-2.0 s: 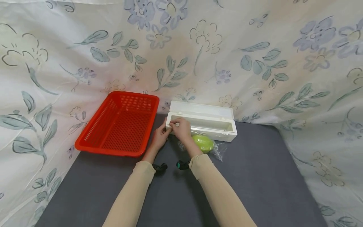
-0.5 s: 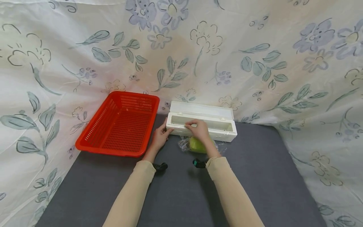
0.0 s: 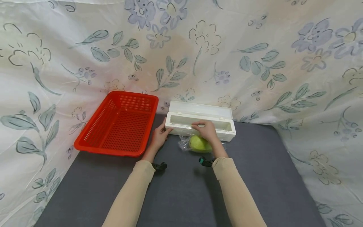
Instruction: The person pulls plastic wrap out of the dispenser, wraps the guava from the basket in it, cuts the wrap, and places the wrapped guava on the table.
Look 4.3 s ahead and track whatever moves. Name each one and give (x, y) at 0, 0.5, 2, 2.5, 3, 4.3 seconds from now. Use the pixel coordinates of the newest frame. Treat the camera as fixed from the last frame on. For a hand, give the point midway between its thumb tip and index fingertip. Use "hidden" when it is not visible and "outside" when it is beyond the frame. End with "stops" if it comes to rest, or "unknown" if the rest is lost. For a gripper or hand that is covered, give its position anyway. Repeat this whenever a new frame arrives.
small green slide cutter: (191, 125) (198, 127) (219, 129) (228, 130) (232, 131) (233, 130)
left hand: (170, 122) (170, 122) (170, 122) (170, 122) (170, 122) (172, 130)
right hand: (193, 125) (201, 127) (223, 129) (231, 130) (236, 130) (238, 135)

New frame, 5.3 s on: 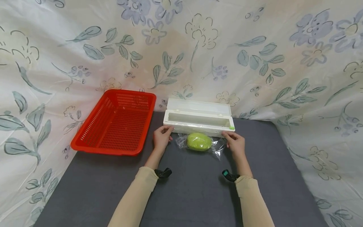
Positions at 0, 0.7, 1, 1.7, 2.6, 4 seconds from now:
right hand: (225, 133) (225, 135) (225, 134) (227, 134) (228, 138) (233, 139)

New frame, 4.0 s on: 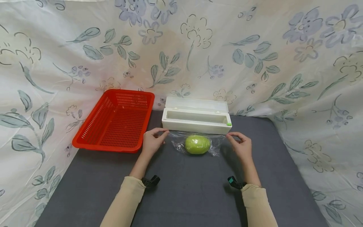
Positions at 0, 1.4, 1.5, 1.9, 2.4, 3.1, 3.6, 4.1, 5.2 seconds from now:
left hand: (169, 131) (173, 155) (174, 155) (174, 154) (174, 149) (196, 147) (193, 144) stops
right hand: (229, 135) (220, 154) (218, 154) (220, 155) (229, 152) (203, 149) (201, 147) (204, 146) (202, 141)

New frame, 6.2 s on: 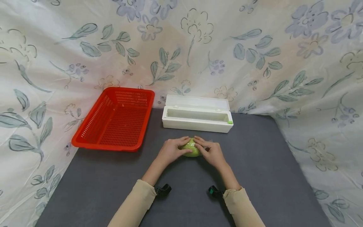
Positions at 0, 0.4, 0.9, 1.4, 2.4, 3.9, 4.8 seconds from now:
right hand: (197, 142) (203, 144) (203, 144) (213, 150) (198, 143) (198, 142) (196, 140)

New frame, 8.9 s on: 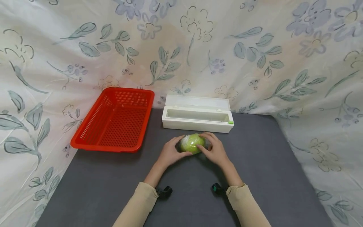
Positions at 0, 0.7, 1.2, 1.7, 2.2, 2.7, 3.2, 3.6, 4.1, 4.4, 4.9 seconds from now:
green guava: (193, 143) (186, 147) stops
left hand: (189, 144) (180, 147) (180, 145) (181, 144) (181, 144) (183, 143) (184, 139) (181, 138) (185, 143) (185, 143) (182, 145)
right hand: (198, 142) (205, 142) (203, 149) (206, 143) (200, 142) (196, 143) (195, 143) (196, 141) (195, 140) (193, 139) (197, 144)

